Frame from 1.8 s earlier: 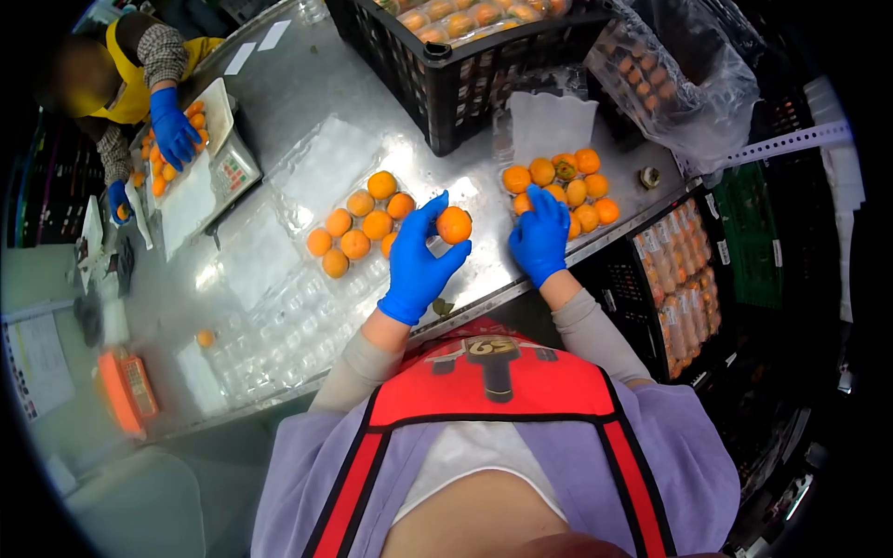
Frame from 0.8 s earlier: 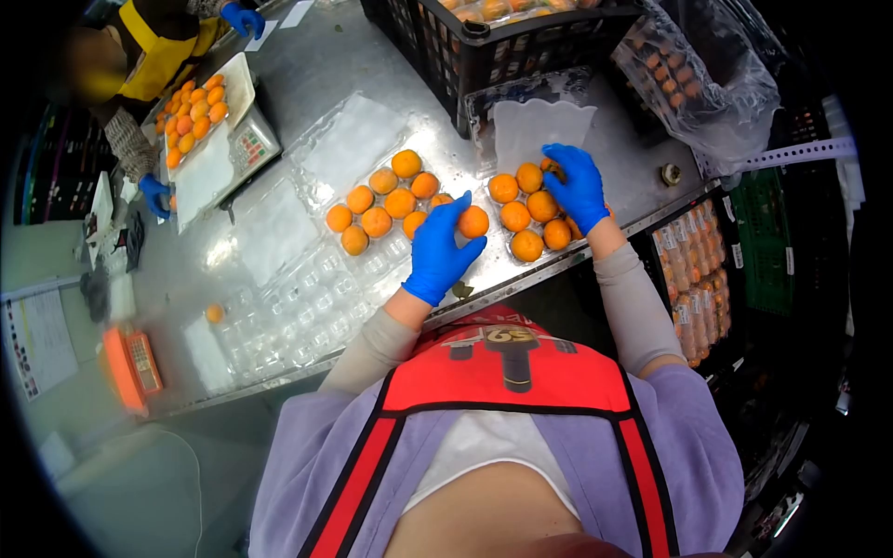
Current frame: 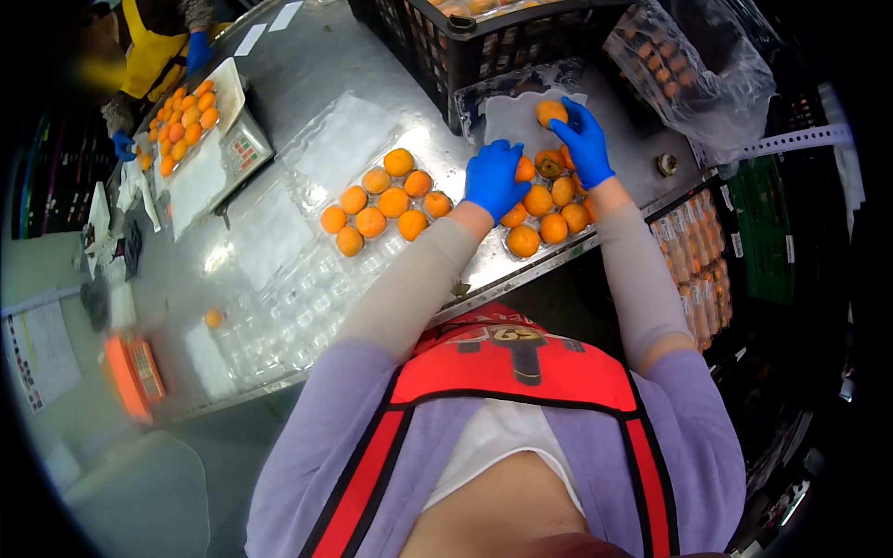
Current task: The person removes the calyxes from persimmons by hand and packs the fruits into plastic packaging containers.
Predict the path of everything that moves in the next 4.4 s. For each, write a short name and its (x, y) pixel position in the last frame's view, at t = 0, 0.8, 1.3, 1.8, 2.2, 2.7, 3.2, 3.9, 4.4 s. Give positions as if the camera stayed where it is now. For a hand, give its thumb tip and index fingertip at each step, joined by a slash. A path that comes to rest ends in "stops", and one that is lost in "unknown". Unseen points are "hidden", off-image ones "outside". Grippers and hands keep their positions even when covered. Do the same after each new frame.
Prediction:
round orange persimmon: (551, 113) (535, 133) stops
orange persimmon with a dark calyx: (438, 205) (438, 205) (438, 205) (442, 202) (455, 220) (446, 217) (486, 193) (623, 92) hidden
left hand: (526, 184)/(523, 147) (386, 252)/(365, 230) (420, 230)/(399, 194) (447, 215)/(430, 180) (460, 238)/(442, 193) (459, 236)/(435, 191) (465, 238)/(427, 184) (400, 251)/(363, 217) (344, 256)/(313, 237)
right hand: (551, 124)/(558, 101) (550, 145)/(560, 119) (511, 189)/(514, 163) (496, 214)/(496, 186) (452, 225)/(449, 190) (460, 202)/(445, 194) (505, 167)/(465, 175) (618, 92)/(596, 78) (652, 58)/(641, 48)

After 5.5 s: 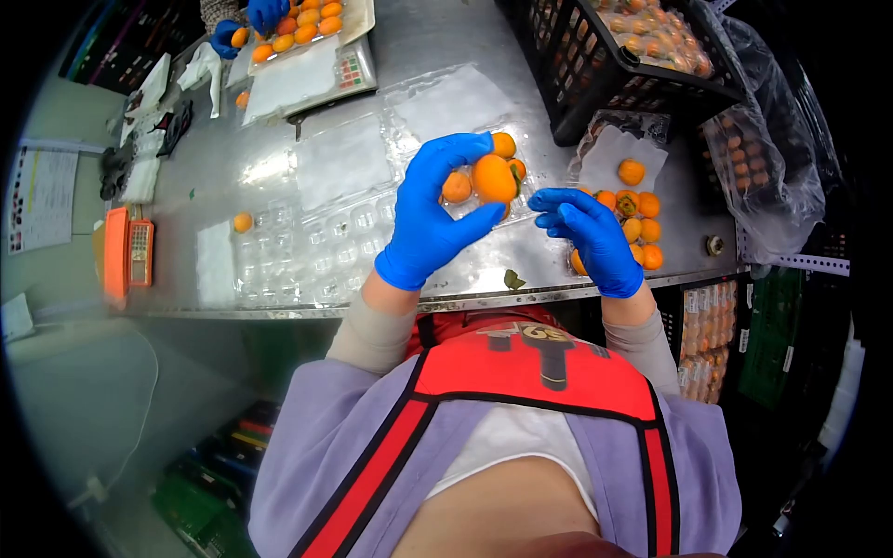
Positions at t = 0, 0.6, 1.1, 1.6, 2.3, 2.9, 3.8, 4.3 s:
plump orange persimmon: (494, 179) (527, 195) (531, 196) (542, 184) (536, 173) (543, 170) (551, 199) (566, 208)
left hand: (498, 202)/(484, 148) (525, 218)/(514, 150) (513, 168)/(529, 154) (513, 167)/(510, 131) (543, 210)/(505, 115) (545, 204)/(523, 120) (549, 222)/(543, 167) (564, 227)/(566, 189)
right hand: (565, 208)/(543, 196) (544, 212)/(523, 166) (552, 201)/(525, 169) (550, 206)/(547, 153) (558, 204)/(580, 127) (549, 183)/(547, 138) (604, 174)/(591, 170) (649, 226)/(654, 218)

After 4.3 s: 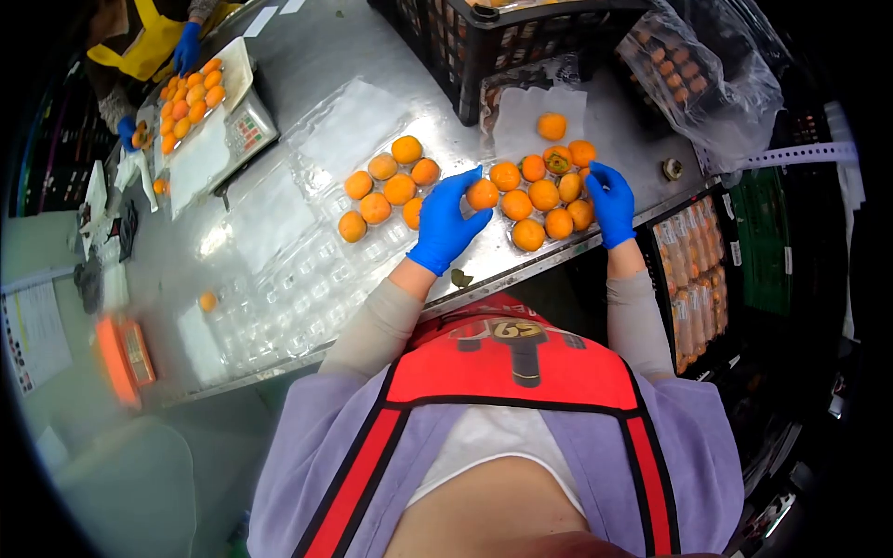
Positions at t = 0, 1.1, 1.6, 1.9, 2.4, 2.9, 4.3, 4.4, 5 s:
round orange persimmon: (553, 127) (553, 127) (553, 127) (553, 127) (549, 125) (405, 175) (304, 270) stops
persimmon with a broad green calyx: (558, 160) (570, 140) (338, 240) (323, 256) stops
plump orange persimmon: (481, 194) (472, 229) (381, 258) (366, 267) (401, 233) (373, 253) (564, 154) (568, 152) (558, 157)
left hand: (487, 212)/(477, 174) (480, 245)/(468, 208) (399, 286)/(348, 251) (382, 291)/(336, 263) (414, 257)/(376, 220) (388, 276)/(346, 248) (440, 253)/(413, 209) (438, 255)/(415, 215) (449, 268)/(437, 229)
right hand: (588, 175)/(591, 165) (577, 147)/(571, 134) (352, 246)/(337, 231) (331, 269)/(316, 254) (542, 131)/(557, 105) (401, 197)/(402, 155) (562, 160)/(566, 145) (566, 157)/(571, 142) (564, 156)/(562, 142)

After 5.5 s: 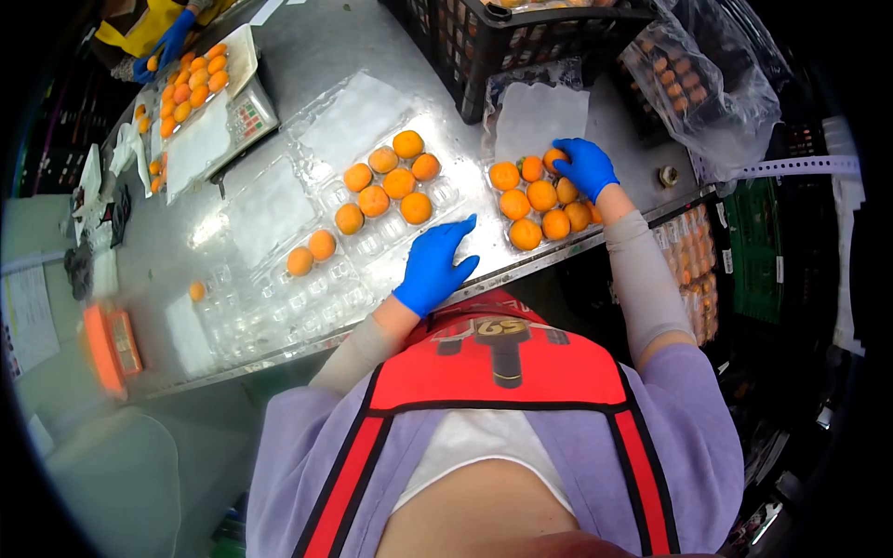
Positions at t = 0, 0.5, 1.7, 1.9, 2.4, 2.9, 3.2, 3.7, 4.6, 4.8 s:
plump orange persimmon: (555, 160) (564, 160) (492, 227) (486, 225) (558, 163) (548, 163) stops
deep orange persimmon: (426, 167) (426, 167) (426, 167) (426, 167) (426, 167) (426, 167) (429, 164) (474, 179) (474, 179) (462, 180)
left hand: (476, 258)/(475, 218) (497, 183)/(508, 151) (490, 246)/(485, 204) (489, 244)/(479, 202) (482, 236)/(470, 194) (423, 200)/(406, 170) (431, 170)/(425, 147) (474, 202)/(462, 154) (452, 182)/(447, 149) (436, 170)/(441, 156)
right hand: (559, 161)/(557, 144) (571, 161)/(571, 149) (575, 160)/(584, 140) (561, 167)/(568, 142) (561, 163)/(564, 145) (567, 158)/(568, 147) (561, 173)/(563, 160) (503, 191)/(483, 160) (498, 191)/(484, 155) (478, 198)/(472, 162)

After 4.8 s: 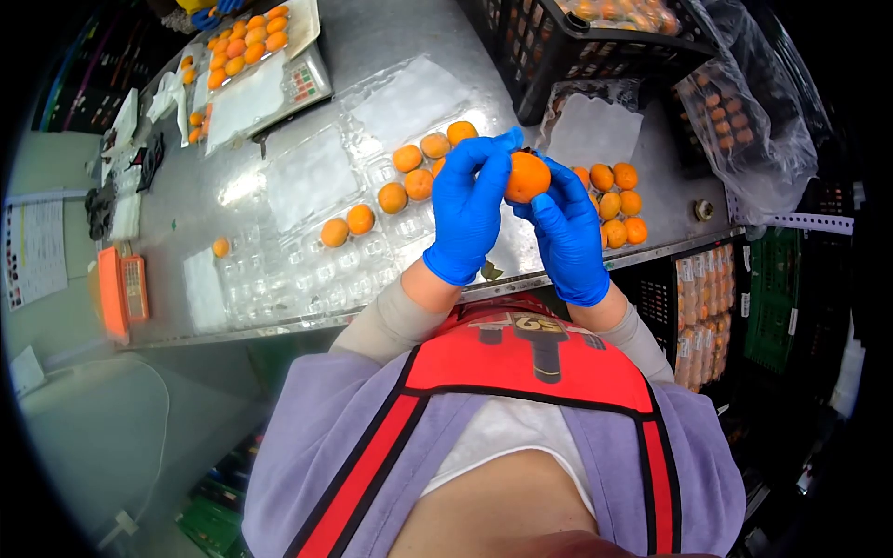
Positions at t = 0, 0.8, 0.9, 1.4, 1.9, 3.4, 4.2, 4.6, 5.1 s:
pale orange persimmon: (392, 197) (392, 197) (392, 197) (392, 197) (392, 197) (392, 197) (392, 196) (413, 179) (487, 195)
left hand: (504, 163)/(509, 150) (504, 155)/(509, 152) (498, 150)/(509, 146) (522, 188)/(504, 133) (531, 209)/(528, 148) (395, 186)/(377, 160) (398, 213)/(388, 178) (419, 207)/(406, 159) (487, 231)/(480, 166)
right hand: (538, 198)/(535, 162) (535, 195)/(536, 163) (532, 200)/(537, 165) (532, 207)/(553, 169) (535, 207)/(553, 163) (728, 107)/(726, 95) (564, 221)/(562, 206) (547, 218)/(540, 198) (499, 218)/(491, 166)

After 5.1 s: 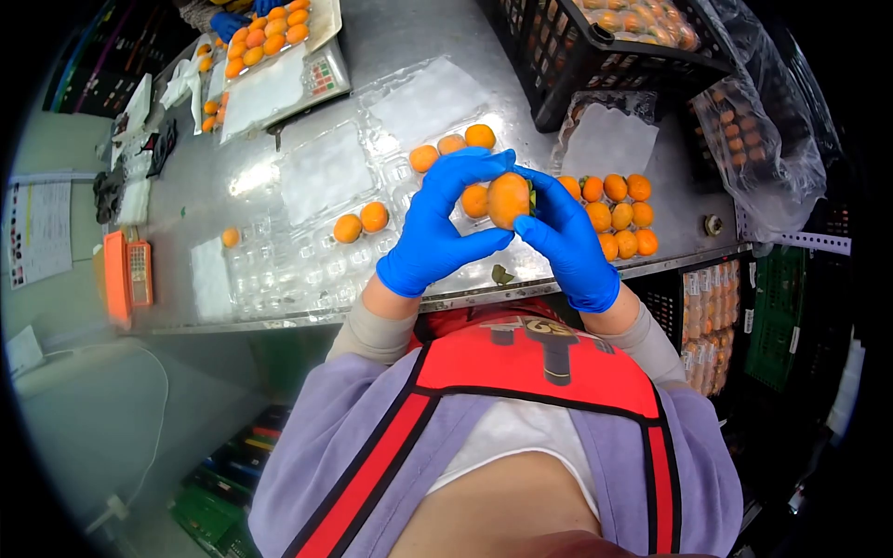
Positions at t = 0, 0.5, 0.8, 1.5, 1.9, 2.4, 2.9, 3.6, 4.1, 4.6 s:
bright orange persimmon: (638, 187) (638, 187) (638, 187) (638, 187) (638, 187) (638, 187) (638, 187) (638, 186) (638, 186) (567, 203)
pale orange persimmon: (508, 199) (511, 200) (515, 201) (535, 191) (519, 209) (512, 217) (504, 237) (529, 228) (515, 235) (505, 221)
left hand: (506, 235)/(503, 170) (516, 240)/(508, 164) (520, 237)/(513, 168) (516, 220)/(497, 154) (515, 218)/(512, 165) (520, 246)/(497, 162) (505, 255)/(504, 202) (525, 249)/(520, 199) (516, 253)/(508, 205) (511, 245)/(498, 192)
right hand: (519, 223)/(513, 171) (543, 192)/(516, 187) (532, 195)/(512, 186) (542, 202)/(553, 156) (511, 242)/(545, 174) (525, 230)/(543, 170) (514, 247)/(507, 227) (625, 194)/(630, 179) (632, 189)/(644, 172) (567, 221)/(579, 185)

